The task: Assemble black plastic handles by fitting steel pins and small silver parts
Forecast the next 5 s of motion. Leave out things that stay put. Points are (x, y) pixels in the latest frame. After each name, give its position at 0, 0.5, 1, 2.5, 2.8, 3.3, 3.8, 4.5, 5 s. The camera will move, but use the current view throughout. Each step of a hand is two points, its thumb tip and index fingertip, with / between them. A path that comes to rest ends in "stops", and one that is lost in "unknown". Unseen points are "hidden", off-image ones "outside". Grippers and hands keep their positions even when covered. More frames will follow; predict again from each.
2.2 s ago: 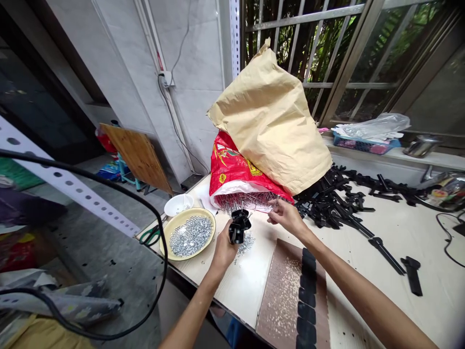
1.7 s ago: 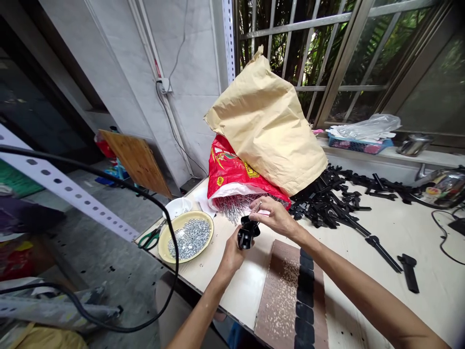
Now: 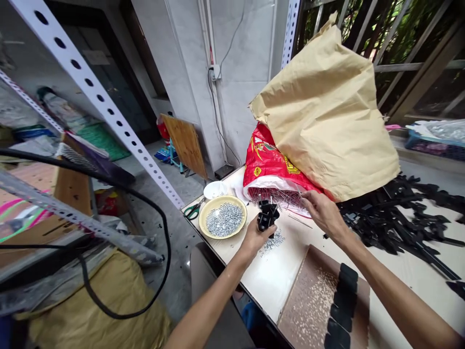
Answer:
bundle of black plastic handles: (267, 215) (279, 220) (279, 214) (315, 215) (317, 211) (313, 204) (307, 214) (306, 207) (295, 197)
left hand: (278, 225)/(275, 219) (282, 228)/(284, 216) (292, 227)/(287, 219) (328, 219)/(323, 225) (338, 221)/(328, 213) (341, 228)/(329, 213) (332, 222)/(322, 208) (328, 216)/(317, 200) (323, 209)/(311, 199)
right hand: (303, 201)/(300, 199) (290, 216)/(286, 214) (304, 217)/(304, 220) (333, 223)/(320, 216) (329, 224)/(325, 210) (322, 228)/(318, 211) (314, 239)/(322, 205) (349, 242)/(339, 232) (335, 228)/(324, 221)

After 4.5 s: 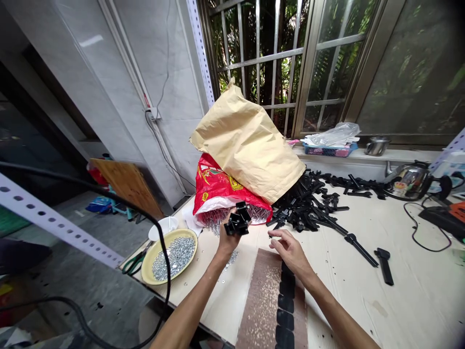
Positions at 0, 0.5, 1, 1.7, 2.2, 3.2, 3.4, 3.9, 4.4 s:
bundle of black plastic handles: (238, 221) (226, 215) (244, 214) (269, 211) (285, 225) (275, 226) stops
black plastic handle with steel pin: hidden hidden hidden (292, 221) (312, 226) (239, 230) (240, 234) (239, 239) (291, 321)
left hand: (251, 223)/(242, 212) (243, 219)/(237, 213) (257, 220)/(250, 218) (278, 221)/(274, 215) (291, 241)/(291, 215) (249, 227)/(250, 232) (247, 226)/(248, 243) (250, 233)/(249, 251) (297, 307)/(295, 290)
right hand: (274, 238)/(268, 232) (275, 229)/(267, 226) (275, 218)/(271, 214) (292, 229)/(292, 222) (308, 229)/(310, 225) (295, 250)/(293, 246) (294, 250)/(291, 247) (292, 259)/(290, 257) unknown

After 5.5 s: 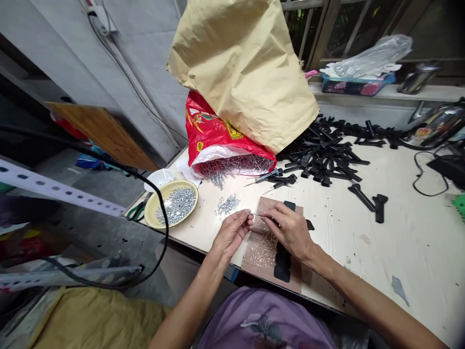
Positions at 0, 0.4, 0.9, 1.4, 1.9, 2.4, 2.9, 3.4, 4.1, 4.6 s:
black plastic handle with steel pin: (308, 225) (317, 228) (320, 232) (320, 234) (323, 230) (324, 233) (324, 231) (322, 235) (321, 236) (325, 233)
left hand: (249, 214)/(251, 214) (258, 214)/(258, 215) (263, 213)/(261, 215) (264, 213)/(263, 214) (267, 214)/(266, 215) (268, 215)/(267, 219) (267, 215)/(265, 221) stops
right hand: (266, 219)/(260, 216) (272, 220)/(268, 217) (275, 219)/(273, 220) (276, 221)/(274, 221) (278, 220)/(275, 221) stops

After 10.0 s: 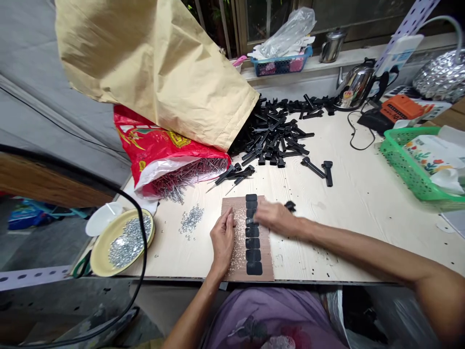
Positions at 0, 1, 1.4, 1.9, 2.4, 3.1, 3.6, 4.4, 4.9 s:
black plastic handle with steel pin: (290, 207) (310, 205) stops
black plastic handle with steel pin: hidden hidden hidden (238, 175) (248, 193) (264, 221) (267, 220) (274, 225) (295, 191)
left hand: (232, 216)/(231, 208) (174, 236)/(178, 229) (183, 243)/(187, 236) (182, 243)/(186, 241) (186, 229)/(189, 228) (199, 231)/(200, 226) (204, 230)/(207, 226) (217, 228)/(219, 224) (233, 221)/(230, 211)
right hand: (256, 220)/(256, 222) (233, 189)/(236, 191) (233, 187)/(236, 189) (225, 165)/(222, 163) (204, 231)/(194, 227) (214, 231)/(211, 228) (218, 230)/(220, 229) (229, 229)/(227, 229) (258, 206)/(258, 207)

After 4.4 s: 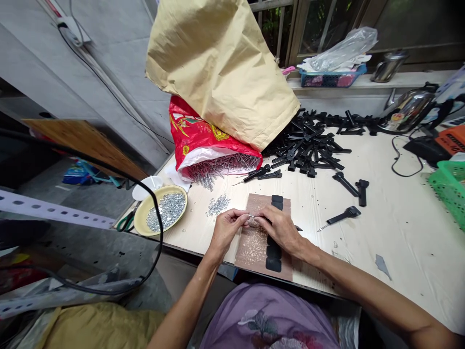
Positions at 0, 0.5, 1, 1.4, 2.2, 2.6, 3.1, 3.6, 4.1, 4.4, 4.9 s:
black plastic handle with steel pin: (298, 229) (324, 202) (316, 217) (317, 207) (323, 218) (327, 198) stops
black plastic handle with steel pin: hidden hidden hidden hidden hidden hidden (246, 182) (271, 212) (254, 209) (264, 210) (330, 230)
left hand: (250, 216)/(250, 213) (262, 214)/(259, 205) (262, 212)/(259, 204) (261, 212)/(258, 204) (260, 212)/(259, 205) (215, 228)/(218, 221) (203, 221)/(206, 216) (204, 216)/(204, 218) (238, 202)/(240, 206) (253, 205)/(255, 208) (275, 205)/(273, 205)
right hand: (260, 219)/(257, 219) (287, 205)/(286, 207) (287, 217)/(287, 223) (284, 209)/(284, 211) (298, 199)/(298, 199) (238, 184)/(241, 186) (248, 188)/(242, 185) (274, 218)/(266, 211) (258, 215)/(249, 205) (268, 215)/(258, 206) (286, 214)/(281, 211)

